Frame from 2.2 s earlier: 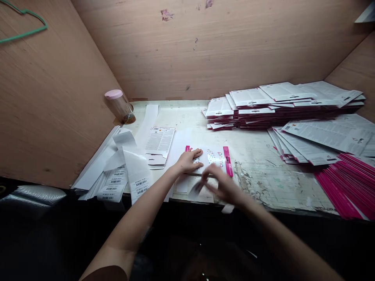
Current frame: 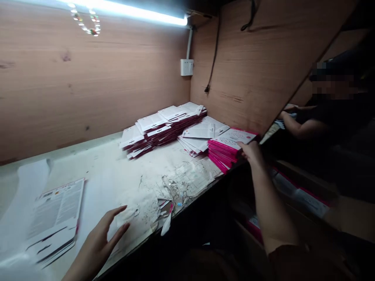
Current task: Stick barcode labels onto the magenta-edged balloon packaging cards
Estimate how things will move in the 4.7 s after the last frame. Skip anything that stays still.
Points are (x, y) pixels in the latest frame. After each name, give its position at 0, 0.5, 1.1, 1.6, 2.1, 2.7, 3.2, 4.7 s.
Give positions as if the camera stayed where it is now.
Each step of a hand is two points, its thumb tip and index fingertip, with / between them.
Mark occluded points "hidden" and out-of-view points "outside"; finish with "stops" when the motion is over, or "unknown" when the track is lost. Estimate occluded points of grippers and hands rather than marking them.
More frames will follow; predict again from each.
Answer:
stack of magenta-edged balloon cards: (188, 162) (226, 140) stops
white paper strip: hidden hidden (132, 191) (140, 192) (159, 189) (139, 197) (160, 218) (160, 218)
white paper strip: hidden hidden hidden hidden (123, 212) (122, 217) hidden (125, 202)
left hand: (126, 224)/(125, 208) (129, 236)/(117, 212) (140, 211)/(135, 196) (143, 219)/(130, 203) (137, 251)/(136, 223) (142, 248)/(137, 232) (126, 226)/(123, 211) (158, 189)/(154, 180)

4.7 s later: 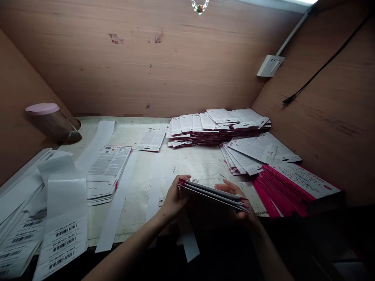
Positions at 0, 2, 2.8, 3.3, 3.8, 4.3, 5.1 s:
stack of magenta-edged birthday balloon cards: (212, 197) (216, 184) (211, 180) (215, 182) (223, 186) (171, 197) (178, 197)
left hand: (192, 193)/(190, 182) (191, 189)/(189, 184) (193, 177)/(190, 169) (197, 182)/(193, 170) (198, 187)/(195, 182) (160, 223)/(157, 191) (175, 219)/(170, 193)
right hand: (249, 198)/(228, 179) (251, 173)/(239, 175) (235, 184)/(230, 173) (248, 193)/(237, 175) (232, 192)/(238, 186) (181, 189)/(184, 182) (168, 171)/(167, 170)

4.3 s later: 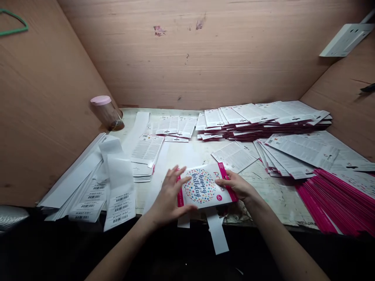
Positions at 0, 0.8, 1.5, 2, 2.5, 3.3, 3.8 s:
stack of magenta-edged birthday balloon cards: (205, 186) (208, 188) (207, 188) (203, 189) (205, 193) stops
white paper strip: (216, 226) (213, 222) (215, 221) (207, 190) hidden hidden hidden
left hand: (197, 207)/(193, 178) (207, 207)/(201, 183) (208, 210)/(207, 183) (206, 195)/(201, 169) stops
right hand: (214, 180)/(216, 174) (199, 162)/(199, 160) (227, 232)/(219, 231) (203, 182)/(208, 184) outside (204, 179)/(207, 180) (200, 178)/(201, 164)

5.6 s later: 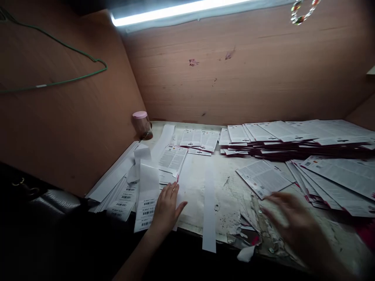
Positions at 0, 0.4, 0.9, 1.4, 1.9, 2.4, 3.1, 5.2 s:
single white-backed packaging card: (264, 178) (264, 178) (264, 178) (264, 178) (264, 178) (264, 178) (264, 178) (275, 178)
white paper strip: (209, 205) (214, 207) (219, 212) (224, 205) stops
white paper strip: (183, 187) (193, 194) (197, 194) (206, 190) (207, 203) (197, 201) (191, 195) (190, 195)
white paper strip: hidden hidden hidden hidden (220, 215) (205, 205) (208, 198) (205, 198)
left hand: (188, 205)/(183, 189) (204, 242)/(200, 207) (186, 225)/(191, 220) (213, 234)/(215, 227) (216, 199)/(211, 193) (209, 193)/(203, 187) (196, 185)/(187, 176) (167, 191)/(155, 165)

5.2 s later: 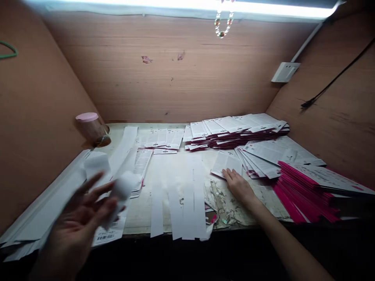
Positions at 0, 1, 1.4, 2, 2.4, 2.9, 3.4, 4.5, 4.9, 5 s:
single white-backed packaging card: (227, 164) (254, 92) hidden hidden hidden hidden hidden hidden hidden hidden
white paper strip: (122, 191) (238, 187) (222, 187) (169, 212) stops
glossy barcode label sheet: (114, 219) (114, 219) (114, 219) (87, 215) (2, 244) outside (15, 232) (20, 229) (31, 227) (33, 227)
barcode label: hidden hidden hidden hidden hidden (74, 216) outside outside outside outside
barcode label: hidden hidden hidden hidden hidden hidden hidden (60, 236) outside outside
left hand: (113, 200)/(99, 175) (238, 212)/(224, 192) (233, 221)/(222, 198) (109, 221)/(100, 228) (79, 208)/(91, 203) (71, 205)/(78, 198) (72, 194)/(77, 192) (66, 191)/(82, 188) unknown
right hand: (231, 180)/(223, 172) (250, 104)/(250, 99) (211, 173)/(214, 172) (155, 208)/(159, 199) (101, 210)/(103, 206) (95, 210)/(84, 205) (44, 276)/outside (89, 228)/(79, 236) (28, 248)/(50, 221) (68, 225)/(83, 200)

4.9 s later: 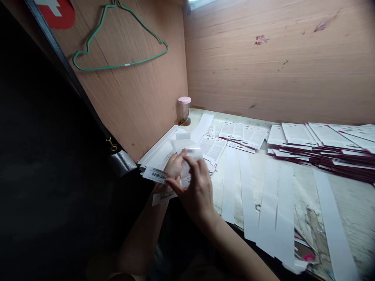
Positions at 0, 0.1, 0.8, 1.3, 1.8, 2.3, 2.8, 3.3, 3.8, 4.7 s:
glossy barcode label sheet: (191, 162) (191, 162) (189, 157) (189, 155) (188, 155) (189, 153) (187, 149) (185, 148) (183, 147) (182, 154)
barcode label: (163, 196) (163, 197) (166, 201) (166, 202) (164, 190) (166, 191) (164, 196) (164, 194) (163, 178) (159, 182)
barcode label: (157, 175) (156, 176) (159, 180) (160, 181) (155, 170) (157, 171) (157, 176) (156, 174) (154, 159) (152, 163)
barcode label: hidden hidden (191, 172) (192, 171) (201, 189) (163, 214) (160, 219) (161, 217) (164, 200) (158, 205)
barcode label: hidden hidden hidden hidden hidden hidden (191, 167) (187, 166) (159, 225) (151, 233)
right hand: (174, 173)/(183, 163) (188, 171)/(197, 159) (203, 172)/(199, 166) (201, 170)/(200, 167) (203, 189)/(201, 195) (183, 194)/(193, 183) (202, 168)/(198, 163) (200, 170)/(195, 171) (161, 224)/(172, 216) (196, 161)/(196, 156)

